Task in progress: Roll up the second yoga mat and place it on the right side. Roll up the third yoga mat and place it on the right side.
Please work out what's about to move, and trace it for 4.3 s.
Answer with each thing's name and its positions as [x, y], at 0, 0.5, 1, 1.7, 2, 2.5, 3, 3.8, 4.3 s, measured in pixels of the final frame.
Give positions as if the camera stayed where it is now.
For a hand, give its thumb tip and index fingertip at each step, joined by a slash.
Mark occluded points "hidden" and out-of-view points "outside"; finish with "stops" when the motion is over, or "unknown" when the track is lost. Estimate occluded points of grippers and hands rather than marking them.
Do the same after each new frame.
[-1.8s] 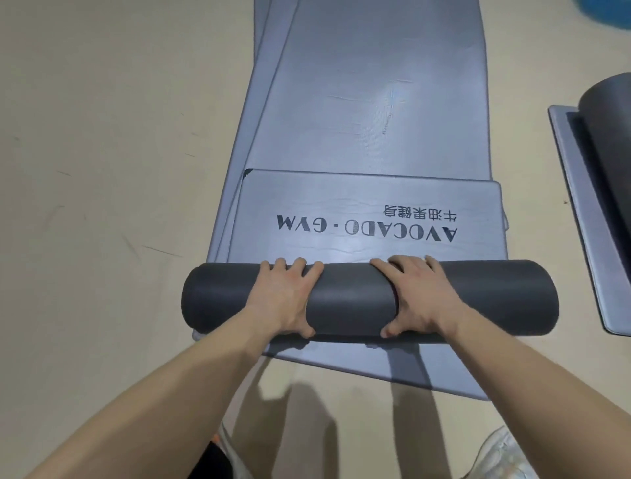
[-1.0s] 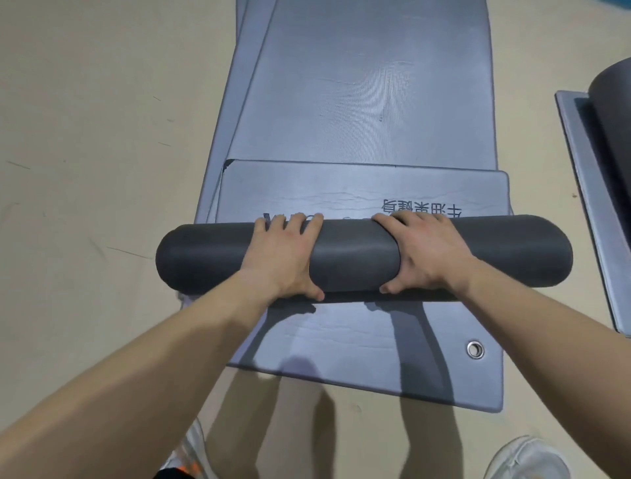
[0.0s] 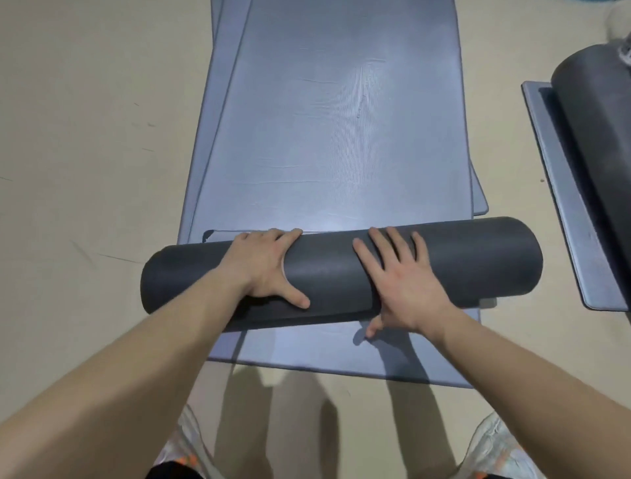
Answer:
gray yoga mat with dark underside: [341, 276] [380, 275] [478, 267] [545, 182] [555, 174] [568, 183] stops
gray yoga mat with dark underside: [340, 119] [340, 119] [340, 119] [340, 119] [340, 119] [340, 119] [347, 170] [344, 142] [339, 196]
left hand: [310, 304]/[299, 228] [392, 306]/[339, 276] [501, 281]/[470, 277] [579, 188]/[534, 192] [590, 181]/[548, 183] [436, 248]/[420, 232] [280, 392]/[287, 331] [277, 285]/[269, 281] [298, 317]/[281, 262]
right hand: [367, 342]/[365, 243] [441, 267]/[425, 214] [507, 246]/[514, 232] [590, 183]/[616, 169] [589, 196]/[620, 173] [532, 265]/[539, 247] [355, 383]/[360, 338] [409, 338]/[385, 318] [367, 326]/[380, 276]

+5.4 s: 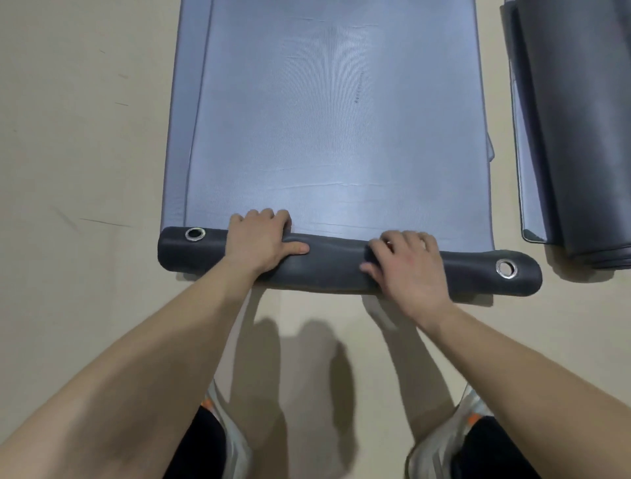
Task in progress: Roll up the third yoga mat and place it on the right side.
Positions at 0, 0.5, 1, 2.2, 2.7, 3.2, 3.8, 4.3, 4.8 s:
gray yoga mat with dark underside: [340, 217] [344, 234] [338, 255] [345, 235] [342, 244] [346, 218] [353, 236] [347, 217] [348, 244]
left hand: [308, 244]/[282, 233] [297, 271]/[306, 223] [306, 280]/[294, 249] [296, 263]/[305, 216] [311, 296]/[289, 224] [305, 254]/[296, 187] [311, 270]/[306, 212] [302, 248]/[306, 187] [309, 279]/[303, 219]
right hand: [359, 266]/[381, 246] [369, 282]/[389, 227] [372, 285]/[387, 247] [379, 264]/[375, 214] [374, 282]/[371, 218] [368, 247]/[367, 187] [390, 276]/[384, 211] [379, 249]/[374, 188] [372, 285]/[371, 214]

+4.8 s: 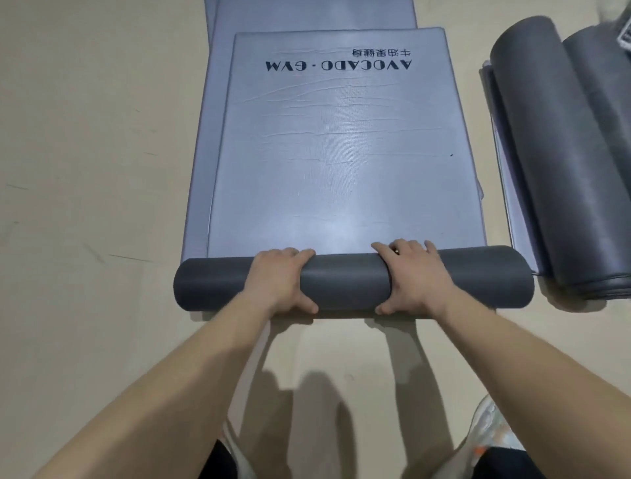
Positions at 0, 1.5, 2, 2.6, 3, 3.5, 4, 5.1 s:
gray yoga mat with dark underside: [353, 277] [352, 276] [349, 240] [350, 280] [342, 251] [344, 240] [349, 278] [351, 290]
left hand: [319, 310]/[312, 255] [328, 326]/[321, 246] [319, 280]/[311, 213] [322, 336]/[306, 252] [318, 278]/[304, 210] [311, 273]/[304, 214] [320, 319]/[307, 241] [305, 327]/[308, 259]
right hand: [376, 316]/[374, 250] [375, 315]/[369, 239] [372, 289]/[372, 209] [375, 317]/[363, 251] [366, 292]/[368, 217] [376, 273]/[366, 209] [376, 318]/[367, 240] [385, 332]/[376, 254]

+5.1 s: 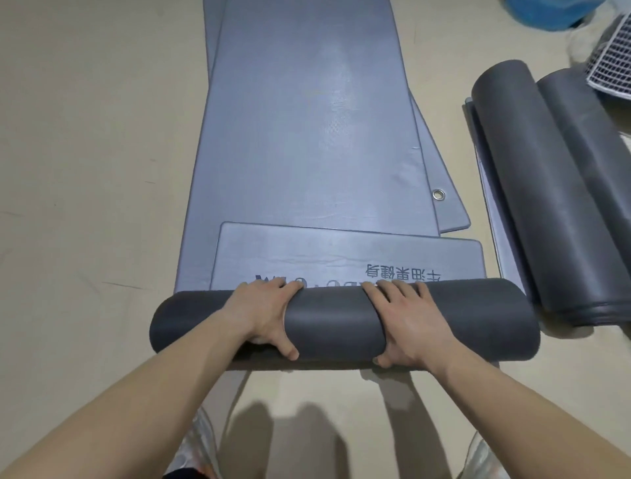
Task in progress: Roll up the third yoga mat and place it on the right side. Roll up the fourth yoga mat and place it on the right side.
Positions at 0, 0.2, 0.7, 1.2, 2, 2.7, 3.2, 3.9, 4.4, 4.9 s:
gray yoga mat with dark underside: [343, 319] [346, 312] [342, 266] [377, 304] [484, 234] [515, 194] stops
gray yoga mat with dark underside: [311, 133] [311, 133] [311, 133] [311, 133] [311, 133] [311, 133] [321, 168] [308, 158] [313, 173] [317, 207]
left hand: [297, 359]/[300, 288] [309, 343]/[303, 271] [312, 291]/[306, 227] [385, 348]/[340, 308] [518, 241]/[458, 212] [538, 193]/[484, 175] [317, 321]/[309, 279] [252, 342]/[266, 321] [263, 311]/[276, 304] [282, 262]/[285, 262]
right hand: [376, 363]/[367, 283] [375, 383]/[370, 290] [369, 310]/[364, 238] [428, 313]/[444, 255] [517, 231]/[523, 215] [542, 201]/[550, 184] [367, 315]/[372, 291] [379, 321]/[367, 309] [378, 292]/[378, 292] [350, 328]/[366, 278]

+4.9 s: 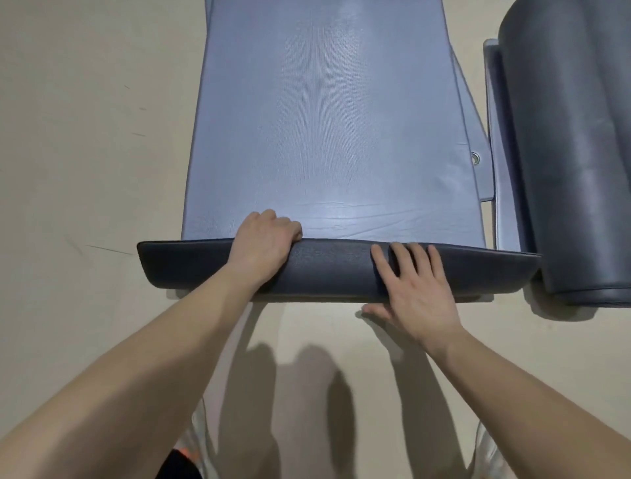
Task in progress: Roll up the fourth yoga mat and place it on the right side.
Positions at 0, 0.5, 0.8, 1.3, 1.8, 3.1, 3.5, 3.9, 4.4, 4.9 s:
gray yoga mat with dark underside: [330, 168] [330, 204] [334, 249] [336, 284] [334, 261] [340, 256] [343, 238] [336, 270] [332, 270] [333, 241]
left hand: [290, 229]/[292, 230] [285, 311]/[273, 256] [296, 302]/[273, 268] [292, 277]/[260, 277] [306, 302]/[279, 246] [299, 257]/[292, 225] [298, 272]/[297, 205] [293, 305]/[298, 242] [294, 303]/[291, 242] [295, 277]/[276, 201]
right hand: [364, 306]/[386, 250] [359, 303]/[375, 255] [358, 300]/[380, 271] [362, 272]/[392, 282] [352, 299]/[364, 240] [376, 301]/[379, 236] [363, 278]/[374, 200] [369, 313]/[363, 249] [357, 311]/[356, 246] [357, 280]/[358, 209]

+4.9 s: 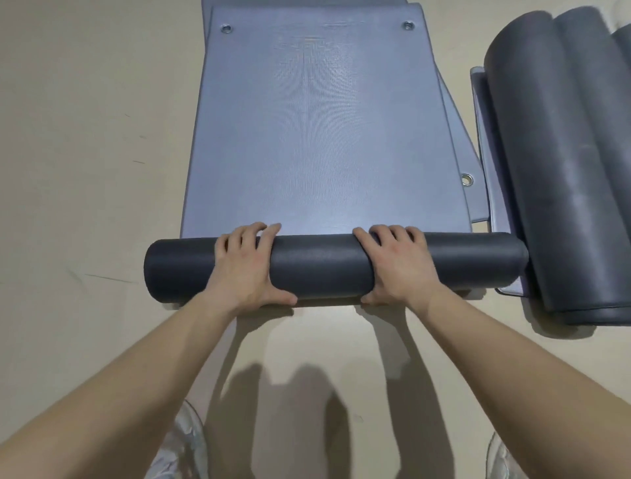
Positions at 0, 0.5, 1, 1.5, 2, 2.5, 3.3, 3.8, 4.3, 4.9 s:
gray yoga mat with dark underside: [333, 262] [333, 246] [330, 316] [333, 266] [324, 238] [327, 312] [321, 235] [317, 254] [332, 280] [335, 230]
left hand: [299, 303]/[279, 226] [290, 297]/[287, 224] [292, 361]/[289, 288] [302, 287]/[275, 238] [293, 286]/[284, 209] [291, 355]/[292, 282] [293, 280]/[279, 198] [287, 298]/[295, 223] [303, 328]/[288, 243] [288, 274]/[284, 191]
right hand: [360, 303]/[359, 233] [368, 283]/[357, 221] [374, 367]/[363, 284] [357, 309]/[352, 234] [361, 279]/[354, 208] [386, 343]/[369, 273] [362, 283]/[362, 201] [367, 297]/[357, 221] [378, 331]/[371, 243] [378, 280]/[378, 190]

